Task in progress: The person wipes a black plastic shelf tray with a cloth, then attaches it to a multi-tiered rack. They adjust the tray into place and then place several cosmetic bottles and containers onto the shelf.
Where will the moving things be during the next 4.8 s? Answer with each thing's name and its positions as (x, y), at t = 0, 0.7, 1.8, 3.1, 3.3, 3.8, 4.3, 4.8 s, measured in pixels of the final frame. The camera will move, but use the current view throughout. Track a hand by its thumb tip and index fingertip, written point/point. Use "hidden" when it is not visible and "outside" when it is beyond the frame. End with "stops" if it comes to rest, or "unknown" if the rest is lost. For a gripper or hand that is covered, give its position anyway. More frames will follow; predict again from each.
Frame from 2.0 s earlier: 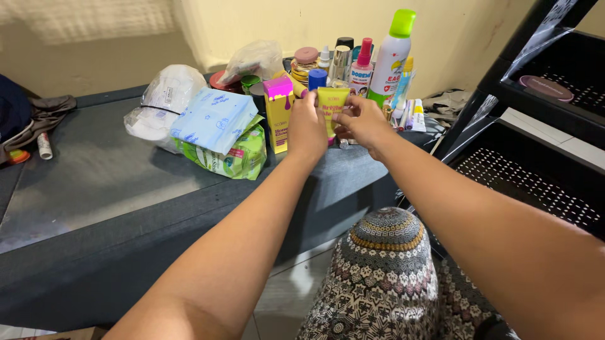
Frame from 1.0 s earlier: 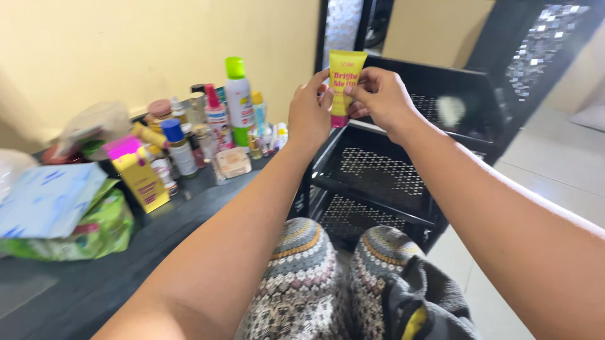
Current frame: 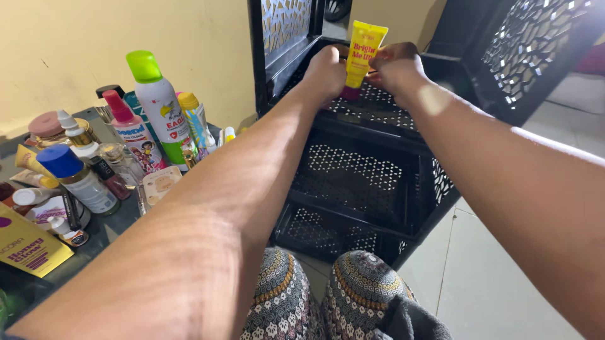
yellow cosmetic tube: (362, 59) (346, 54) stops
blue-capped bottle: (80, 180) (80, 180) (80, 180) (70, 180) (66, 180) (71, 156) (152, 112) (307, 68)
left hand: (345, 63)/(348, 53) (328, 66)/(332, 56) (218, 104)/(216, 87) (100, 182)/(55, 166) (97, 181)/(54, 167) (105, 166)/(58, 144) (158, 120)/(137, 84) (306, 75)/(289, 42)
right hand: (369, 62)/(369, 58) (357, 63)/(358, 50) (269, 86)/(266, 79) (97, 183)/(87, 162) (88, 182)/(83, 162) (75, 157)/(94, 143) (161, 100)/(180, 93) (306, 59)/(323, 45)

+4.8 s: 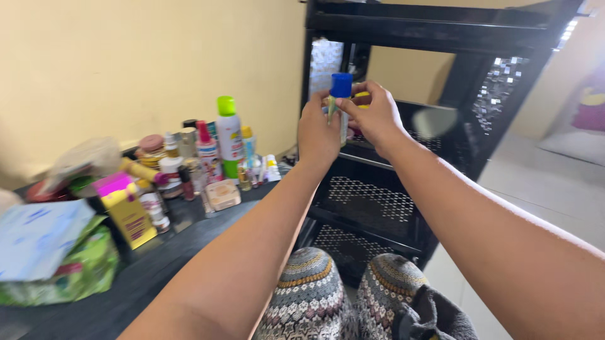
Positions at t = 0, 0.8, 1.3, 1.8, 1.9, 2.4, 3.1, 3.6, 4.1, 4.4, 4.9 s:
blue-capped bottle: (339, 108) (395, 112) stops
pink spray bottle: (208, 154) (208, 154) (208, 154) (208, 154) (208, 154) (208, 154) (208, 154) (208, 154) (208, 154) (198, 141) (198, 144)
left hand: (337, 113)/(326, 93) (380, 115)/(381, 114) (387, 117)/(387, 109) (392, 117)/(386, 112) (389, 120)/(384, 114) (364, 114)/(364, 100) (258, 114)/(256, 104) (221, 128)/(202, 110) (202, 137)/(181, 115) (198, 142)/(176, 126) (193, 136)/(185, 126)
right hand: (338, 103)/(348, 95) (405, 115)/(404, 103) (406, 114)/(400, 102) (404, 112)/(404, 104) (405, 111)/(406, 104) (402, 101)/(400, 91) (298, 103)/(295, 99) (248, 123)/(251, 110) (236, 132)/(238, 124) (223, 142)/(220, 140) (209, 151)/(206, 140)

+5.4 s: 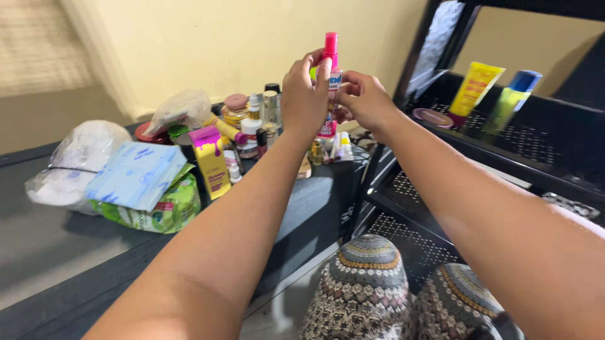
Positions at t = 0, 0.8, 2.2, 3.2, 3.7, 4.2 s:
pink spray bottle: (330, 85) (540, 84) (582, 100) (577, 117) stops
left hand: (327, 62)/(322, 53) (490, 93)/(505, 72) (547, 122)/(567, 102) (466, 90)/(473, 78) (344, 95)/(345, 90) (288, 152)/(286, 149)
right hand: (329, 94)/(326, 86) (523, 93)/(532, 81) (575, 111)/(569, 97) (500, 95)/(525, 71) (397, 95)/(397, 84) (332, 149)/(326, 144)

